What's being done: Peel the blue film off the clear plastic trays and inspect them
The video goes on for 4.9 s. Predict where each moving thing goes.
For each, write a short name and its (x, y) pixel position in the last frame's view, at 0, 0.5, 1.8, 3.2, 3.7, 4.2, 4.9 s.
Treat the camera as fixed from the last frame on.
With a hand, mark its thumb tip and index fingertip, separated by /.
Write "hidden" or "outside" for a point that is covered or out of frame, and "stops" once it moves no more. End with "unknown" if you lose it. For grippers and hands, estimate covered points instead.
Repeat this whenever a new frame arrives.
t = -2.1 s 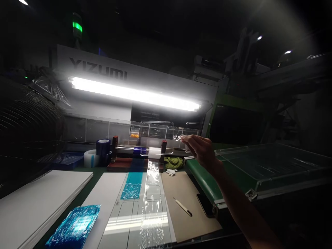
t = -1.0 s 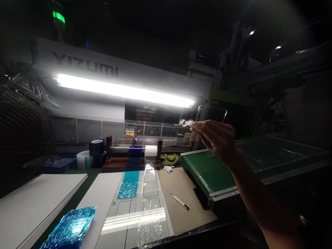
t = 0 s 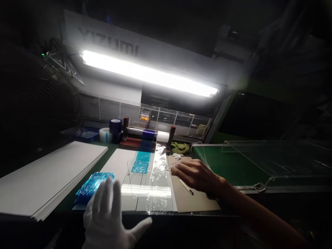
clear plastic tray: (144, 180) (143, 196) (133, 202) (151, 190) (151, 187) (151, 184) (149, 237)
clear plastic tray: (191, 165) (176, 192) (166, 192) (179, 168) (176, 169) stops
slim utility knife: (186, 187) (186, 187) (186, 187) (186, 187) (186, 187) (181, 180) (160, 229)
curly clear plastic sprue: (170, 167) (159, 188) (149, 196) hidden hidden hidden hidden
left hand: (146, 213)/(113, 184) (146, 210)/(135, 172) (129, 225)/(137, 182) (157, 197)/(148, 180) unknown
right hand: (175, 171)/(177, 175) (165, 202)/(161, 178) (171, 213)/(157, 167) (179, 174)/(182, 158) (176, 171)/(178, 163) (179, 174)/(178, 179) outside/(162, 235)

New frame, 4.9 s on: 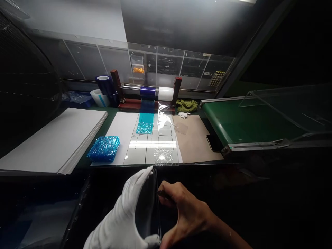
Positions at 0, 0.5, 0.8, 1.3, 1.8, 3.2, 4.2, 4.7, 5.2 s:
clear plastic tray: (148, 206) (141, 224) (139, 219) (133, 188) (136, 186) (165, 142) stops
clear plastic tray: (181, 129) (181, 129) (181, 129) (181, 129) (181, 129) (181, 129) (181, 129) (181, 129) (178, 122)
slim utility knife: (162, 194) (157, 205) (155, 208) (175, 159) (195, 149) (193, 145) stops
left hand: (158, 234)/(150, 171) outside/(140, 188) outside/(136, 186) (139, 205)/(118, 164) (113, 174)/(150, 172) (135, 156)/(152, 152) (143, 152)/(154, 151) (142, 149)/(154, 147) (143, 146)/(155, 142)
right hand: outside/(162, 204) outside/(149, 227) outside/(145, 233) (169, 164)/(167, 162) (181, 145)/(179, 139) (166, 146)/(164, 131) (165, 146)/(162, 132) (170, 131)/(172, 124) (177, 119)/(175, 122)

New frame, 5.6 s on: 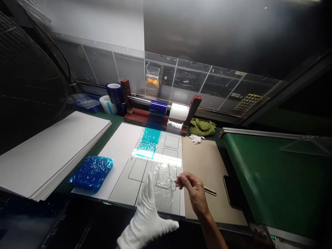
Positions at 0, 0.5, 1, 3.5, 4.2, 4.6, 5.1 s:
clear plastic tray: (166, 180) outside outside hidden outside outside outside
slim utility knife: (206, 190) (206, 190) (206, 190) (205, 191) (184, 209) outside hidden
curly clear plastic sprue: (177, 182) outside outside hidden hidden hidden hidden
left hand: (169, 222)/(149, 177) outside/(135, 238) outside unknown
right hand: (182, 176)/(178, 179) (180, 245)/(166, 234) outside (204, 198)/(203, 192) (183, 206)/(178, 211) unknown

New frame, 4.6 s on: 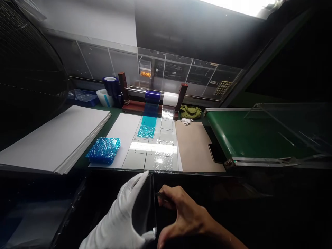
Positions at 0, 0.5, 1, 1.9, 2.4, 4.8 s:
clear plastic tray: (145, 207) (143, 224) (140, 221) (138, 191) (144, 171) (166, 137)
slim utility knife: (162, 197) (157, 217) (153, 223) (194, 163) stops
left hand: (152, 228)/(146, 176) outside/(140, 196) outside/(139, 197) (140, 212)/(124, 177) (150, 178)/(131, 159) unknown
right hand: outside/(159, 205) outside/(151, 242) outside (190, 166)/(185, 162) (163, 178)/(167, 155) (172, 144)/(171, 135)

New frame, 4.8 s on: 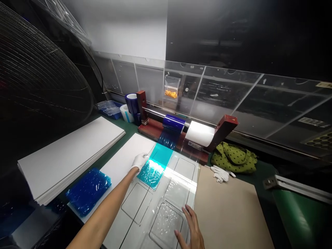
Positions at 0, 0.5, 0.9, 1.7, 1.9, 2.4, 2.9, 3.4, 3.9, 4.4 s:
slim utility knife: outside outside outside outside outside outside outside (163, 234) (171, 247) outside
blue film strip: hidden hidden (154, 167) (142, 191) (146, 188) (146, 181) stops

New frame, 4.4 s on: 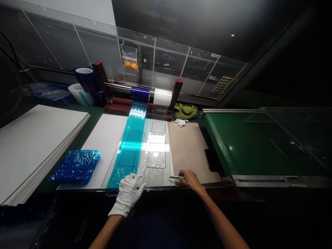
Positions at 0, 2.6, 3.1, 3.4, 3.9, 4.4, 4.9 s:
slim utility knife: (180, 178) (158, 146) (161, 145) (173, 147) (175, 148) (173, 146) (172, 145)
left hand: (143, 182)/(141, 176) (147, 151)/(145, 148) (145, 153)/(145, 150) (146, 151)/(144, 150) (152, 161)/(152, 155) (160, 161)/(158, 151) (157, 162)/(155, 153)
right hand: (180, 178)/(179, 177) (156, 144)/(156, 147) (159, 143)/(159, 146) (170, 145)/(170, 147) (174, 148)/(173, 148) (170, 144)/(170, 146) (170, 143)/(170, 146)

